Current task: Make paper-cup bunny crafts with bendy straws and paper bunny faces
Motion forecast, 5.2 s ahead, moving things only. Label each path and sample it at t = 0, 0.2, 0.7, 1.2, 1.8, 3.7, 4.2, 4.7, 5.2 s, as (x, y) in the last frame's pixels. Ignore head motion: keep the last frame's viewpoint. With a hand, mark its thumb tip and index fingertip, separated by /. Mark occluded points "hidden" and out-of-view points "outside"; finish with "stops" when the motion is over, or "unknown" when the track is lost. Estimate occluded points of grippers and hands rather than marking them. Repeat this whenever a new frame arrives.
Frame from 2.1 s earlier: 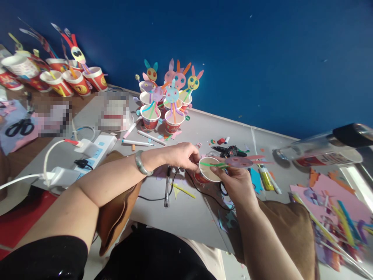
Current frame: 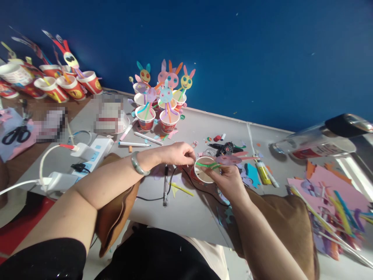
red paper cup with pink bunny and green straws: (206, 170) (206, 169) (209, 160) (210, 153) (210, 143) (199, 123) (200, 124) stops
black hot glue gun: (226, 148) (226, 148) (226, 148) (226, 148) (226, 148) hidden (201, 166) stops
left hand: (193, 164)/(193, 165) (196, 165)/(194, 164) (198, 156)/(195, 155) (197, 148)/(196, 148) (195, 137)/(195, 140) (188, 123)/(186, 124) (188, 124)/(187, 125) stops
right hand: (202, 165)/(199, 165) (201, 165)/(199, 164) (241, 153)/(227, 144) (220, 161)/(225, 143) (230, 151)/(234, 144) unknown

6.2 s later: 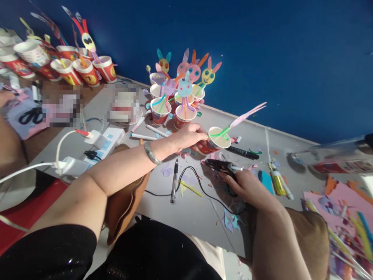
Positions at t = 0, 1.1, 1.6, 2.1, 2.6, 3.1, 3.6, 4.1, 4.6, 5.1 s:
red paper cup with pink bunny and green straws: (217, 140) (219, 143) (220, 144) stops
black hot glue gun: (221, 166) (218, 167) (218, 167) (217, 168) (219, 168) (218, 168) (219, 168) (218, 168) (253, 206) (280, 153)
left hand: (209, 137)/(206, 138) (210, 142)/(207, 142) (211, 144)/(209, 144) (212, 145)/(209, 144) (212, 147)/(209, 146) stops
right hand: (220, 171)/(231, 184) (218, 171)/(219, 178) (219, 172)/(221, 180) (218, 172)/(220, 178) (219, 173)/(220, 180) (218, 173)/(220, 182) (218, 173)/(221, 181) (218, 173)/(218, 179) (253, 216)/(238, 205) (265, 155)/(272, 149)

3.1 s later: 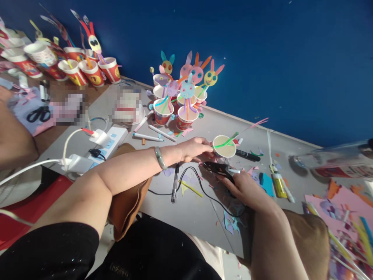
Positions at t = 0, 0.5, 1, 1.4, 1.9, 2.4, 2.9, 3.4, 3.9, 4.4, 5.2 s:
red paper cup with pink bunny and green straws: (223, 148) (223, 148) (223, 148) (223, 148) (223, 147) (223, 145) (223, 145) (223, 145) (221, 139) (224, 145) (226, 154)
black hot glue gun: (219, 169) (220, 169) (219, 168) (252, 206) (281, 156) (250, 159) stops
left hand: (214, 149)/(212, 148) (214, 150)/(212, 149) (214, 150)/(211, 149) (214, 150)/(212, 148) (216, 149)/(212, 148) (215, 148)/(213, 147) (215, 146)/(212, 146) (214, 146)/(212, 146) (213, 140)/(212, 142) (215, 144)/(214, 146) (216, 151)/(214, 152)
right hand: (219, 174)/(221, 183) (219, 174)/(222, 183) (219, 174)/(219, 180) (253, 217)/(238, 206) (266, 157)/(274, 152) (241, 161)/(242, 162) (204, 165)/(203, 166) (201, 163)/(201, 166) (221, 158)/(221, 165) (224, 158)/(226, 168) (228, 168)/(229, 172)

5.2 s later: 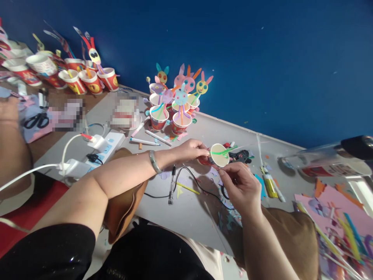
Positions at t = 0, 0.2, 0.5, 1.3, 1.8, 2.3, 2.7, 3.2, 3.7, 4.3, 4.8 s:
red paper cup with pink bunny and green straws: (217, 156) (218, 157) (218, 157) (209, 161) (210, 160) (212, 161) (212, 161) (212, 160) (213, 155) (214, 157) (216, 157)
left hand: (208, 154)/(207, 155) (209, 155)/(208, 157) (209, 156)/(206, 157) (206, 154)/(206, 155) (208, 155)/(206, 154) (207, 149)/(206, 153) (206, 153)/(206, 153) (206, 151)/(207, 151) (206, 149)/(205, 150) (207, 150)/(205, 150) (208, 146)/(206, 149)
right hand: (220, 169)/(221, 173) (219, 170)/(220, 175) (215, 170)/(215, 173) (214, 152)/(212, 154) (212, 150)/(206, 152) (210, 149)/(207, 152) (212, 149)/(207, 149) (209, 147)/(204, 147) unknown

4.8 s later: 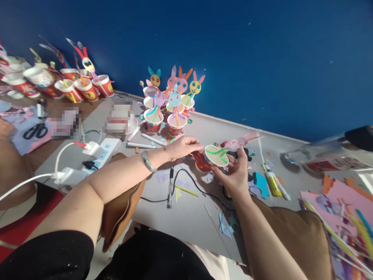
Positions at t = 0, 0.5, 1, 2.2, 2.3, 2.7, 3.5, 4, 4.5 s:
red paper cup with pink bunny and green straws: (213, 157) (216, 157) (218, 158) (220, 157) (220, 157) (220, 157) stops
red paper cup with light blue bunny: (177, 124) (175, 131) (182, 134) (177, 123) (176, 122) (176, 121) (176, 122) (176, 127) (177, 127)
left hand: (204, 146)/(202, 150) (195, 128)/(203, 122) (201, 145)/(202, 141) (181, 128)/(185, 123) (181, 128)/(184, 123) (182, 130)/(182, 122) (182, 131)/(182, 122) (173, 134)/(178, 137) (180, 133)/(184, 132)
right hand: (209, 165)/(235, 143) (212, 164)/(236, 144) (214, 165)/(238, 145) (216, 163)/(239, 145) (216, 163)/(239, 145) (216, 163)/(239, 143) (219, 162)/(243, 143) stops

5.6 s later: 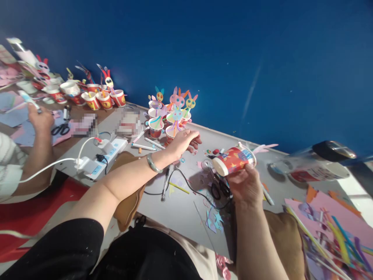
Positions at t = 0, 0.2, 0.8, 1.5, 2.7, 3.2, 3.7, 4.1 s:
red paper cup with pink bunny and green straws: (234, 159) (216, 162) (213, 161) stops
small pink paper paw cutout: (240, 145) (209, 151) (204, 152) (203, 153) hidden hidden hidden hidden
left hand: (198, 131)/(201, 138) (201, 140)/(200, 144) (205, 155)/(204, 154) (206, 155)/(203, 154) (205, 151)/(203, 154) (200, 153)/(203, 153) stops
right hand: (242, 161)/(233, 149) (218, 165)/(232, 150) (209, 169)/(229, 151) (208, 169)/(227, 152) (207, 169)/(228, 151) (207, 168)/(227, 149) (206, 168)/(222, 153) (207, 168)/(215, 157)

